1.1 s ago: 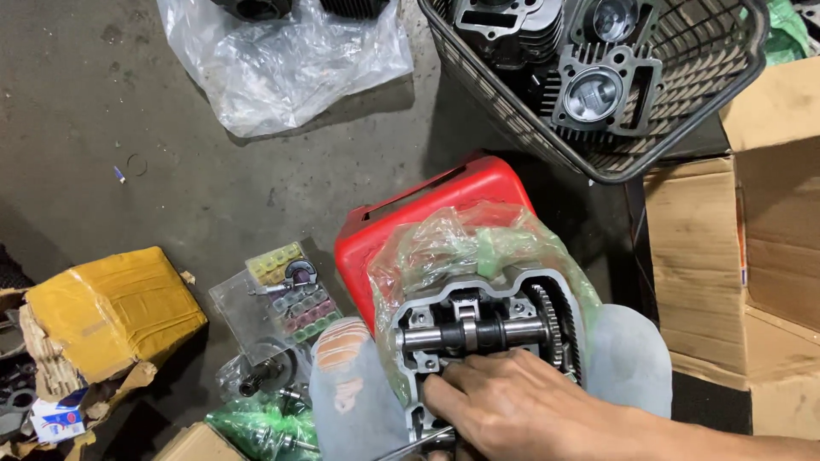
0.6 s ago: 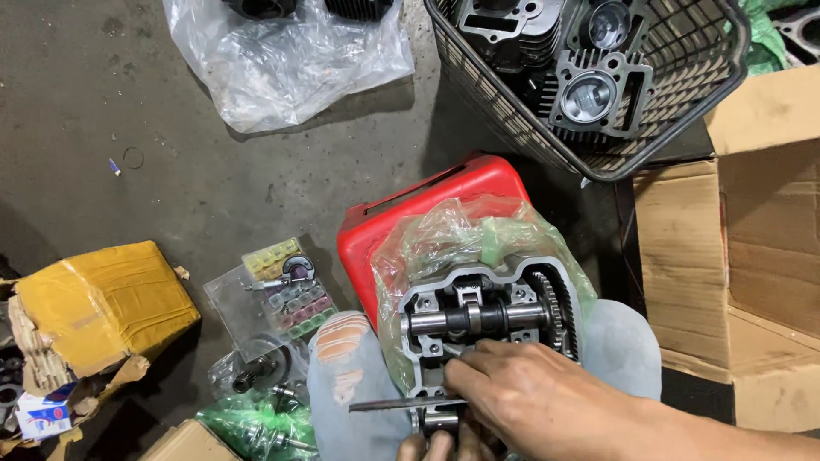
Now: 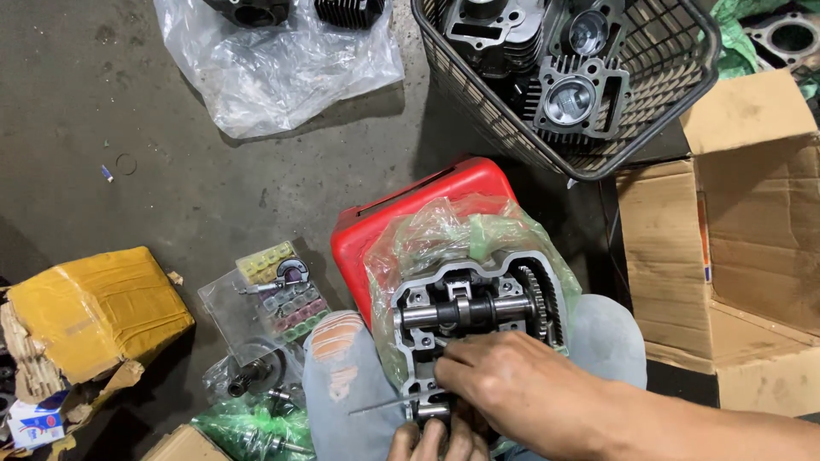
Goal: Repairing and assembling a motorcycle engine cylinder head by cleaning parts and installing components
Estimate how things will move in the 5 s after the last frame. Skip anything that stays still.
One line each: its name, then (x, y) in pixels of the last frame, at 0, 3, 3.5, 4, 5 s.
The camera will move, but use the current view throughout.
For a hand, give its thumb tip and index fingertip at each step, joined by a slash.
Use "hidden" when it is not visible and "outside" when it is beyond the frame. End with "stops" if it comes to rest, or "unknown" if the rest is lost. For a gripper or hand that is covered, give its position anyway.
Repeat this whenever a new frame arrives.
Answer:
thin metal feeler gauge: (397, 402) (701, 232) (737, 254) stops
left hand: (469, 413)/(471, 417) (466, 423)/(449, 401) (432, 438)/(426, 438) outside outside/(542, 406)
right hand: (457, 395)/(465, 387) (710, 256)/(715, 273) outside outside outside

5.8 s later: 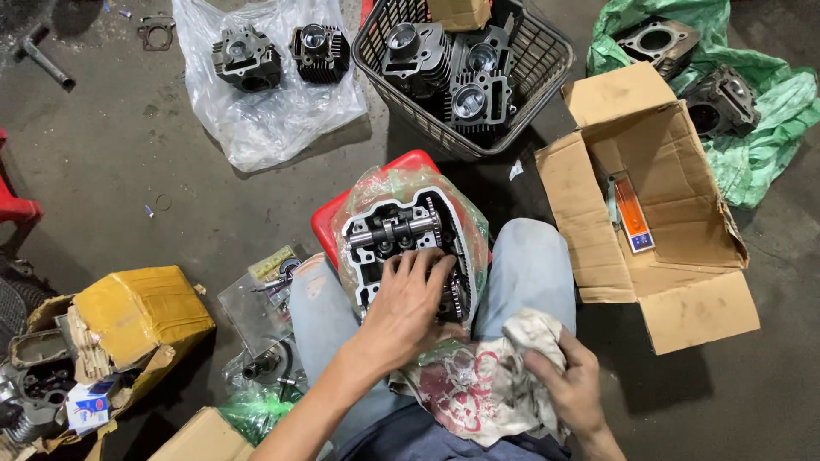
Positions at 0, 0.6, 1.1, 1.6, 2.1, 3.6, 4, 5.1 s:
steel camshaft with sprocket: (450, 296) (410, 302) (438, 413) (353, 422) (344, 410) (342, 402) stops
white rag with red print: (493, 382) (459, 360) (489, 429) (478, 413) (441, 315) (410, 333) (402, 334) (483, 344)
left hand: (459, 335)/(451, 257) (372, 381)/(365, 374) outside/(425, 407) outside/(350, 398) (336, 447)/(352, 400) (336, 433)/(359, 395) stops
right hand: (526, 362)/(527, 327) (456, 308)/(475, 292) (458, 440)/(452, 404) (488, 435)/(503, 397) (423, 288)/(447, 271) (419, 326)/(415, 313) (406, 335)/(401, 318) (494, 320)/(484, 297)

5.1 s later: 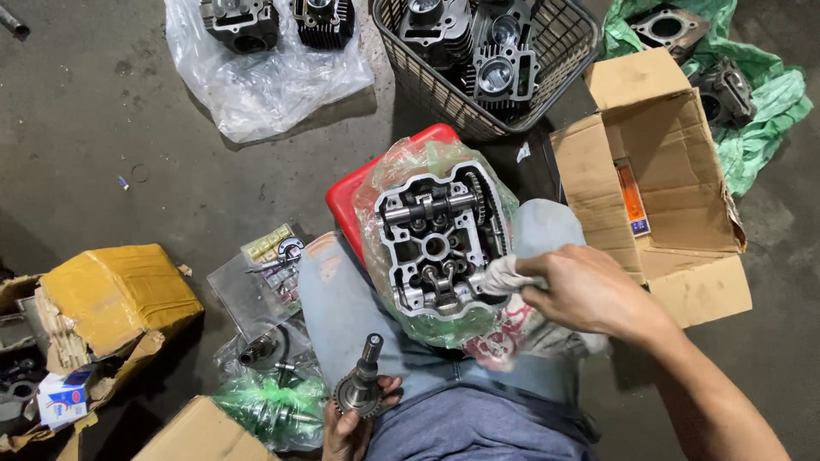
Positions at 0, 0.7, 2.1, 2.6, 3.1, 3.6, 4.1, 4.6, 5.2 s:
steel camshaft with sprocket: (363, 380) (361, 382) (484, 429) (498, 410) (470, 390) (489, 381) (471, 298) (445, 279) (447, 282)
white rag with red print: (519, 320) (506, 305) (531, 384) (501, 401) (549, 413) (547, 389) stops
left hand: (357, 410)/(375, 373) (357, 412)/(374, 375) (434, 432)/(445, 411) (490, 452)/(478, 397) (463, 444)/(465, 378) (485, 432)/(496, 371) (477, 388)/(477, 371) (409, 302)/(394, 277) (408, 302)/(400, 287)
right hand: (530, 296)/(515, 273) (519, 300)/(510, 277) (551, 425)/(550, 417) (513, 450)/(519, 419) (589, 394)/(632, 407) (514, 428)/(511, 417) (544, 322)/(527, 311) (515, 288)/(506, 282) (522, 276)/(486, 269)

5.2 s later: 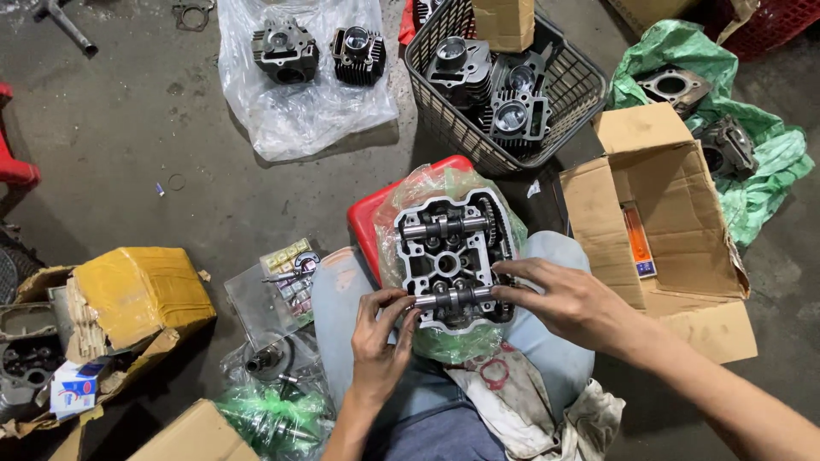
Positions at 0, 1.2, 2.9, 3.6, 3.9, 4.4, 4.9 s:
steel camshaft with sprocket: (448, 227) (448, 227) (326, 364) (347, 413) (358, 413) stops
white rag with red print: (538, 410) (538, 410) (629, 344) (514, 268) (505, 278) (513, 256) (496, 255)
left hand: (419, 315)/(413, 299) (383, 318)/(369, 297) (284, 364)/(274, 355) (323, 423)/(319, 399) (322, 424)/(320, 412) (333, 436)/(324, 419) (340, 440)/(332, 398)
right hand: (530, 298)/(496, 288) (580, 285)/(598, 248) (657, 334)/(661, 325) (508, 236)/(485, 218) (505, 242)/(489, 224) (472, 234)/(465, 219) (450, 257)/(423, 235)

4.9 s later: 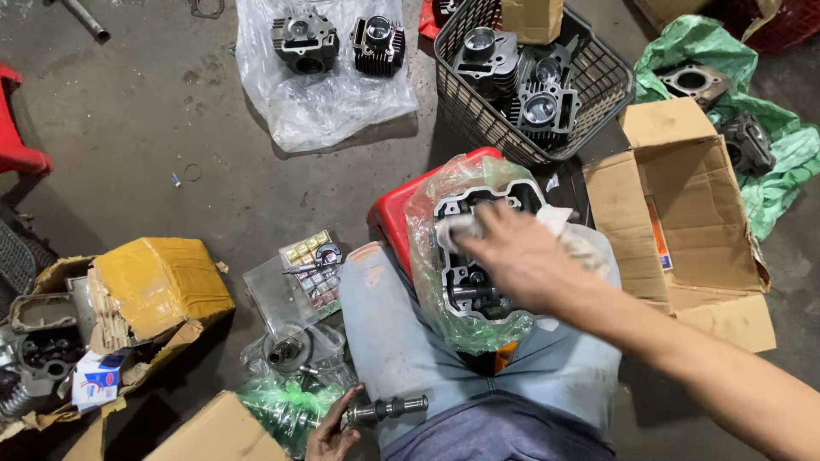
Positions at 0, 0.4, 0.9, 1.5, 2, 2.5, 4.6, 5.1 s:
steel camshaft with sprocket: (382, 410) (381, 411) (382, 410) (378, 412) (373, 411) (372, 405) (550, 408) (524, 417)
white rag with red print: (561, 243) (557, 247) (547, 254) (569, 240) (571, 235) (560, 233) hidden (599, 402)
left hand: (364, 433)/(354, 391) (364, 435)/(355, 391) (364, 438)/(355, 396) (362, 440)/(353, 393) (356, 442)/(348, 388) (358, 436)/(356, 400) (523, 438)/(518, 417) (515, 452)/(495, 411)
right hand: (490, 249)/(463, 227) (495, 267)/(478, 251) (498, 240)/(470, 226) (567, 212)/(537, 200) (546, 221)/(517, 209) (571, 259)/(572, 224) unknown

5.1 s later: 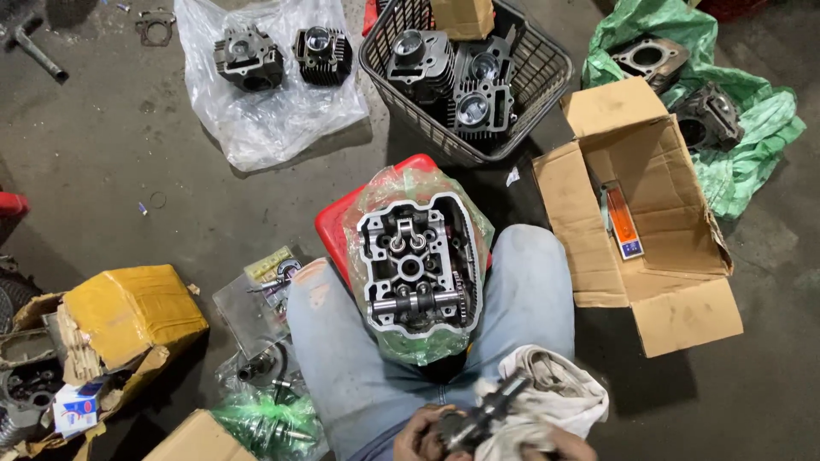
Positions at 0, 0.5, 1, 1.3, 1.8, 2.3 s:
steel camshaft with sprocket: (484, 415) (314, 399) (398, 378) (425, 368) (406, 293) (395, 238)
white rag with red print: (545, 400) (457, 408) (409, 443) stops
left hand: (470, 452)/(452, 412) outside/(334, 439) (392, 423)/(406, 376) (420, 415)/(434, 363) (444, 373)/(452, 349) (356, 259)/(341, 242)
right hand: (527, 456)/(528, 429) (378, 449)/(373, 432) (425, 425)/(418, 412) (447, 413)/(440, 411) (504, 298)/(475, 307) (449, 220)/(446, 236)

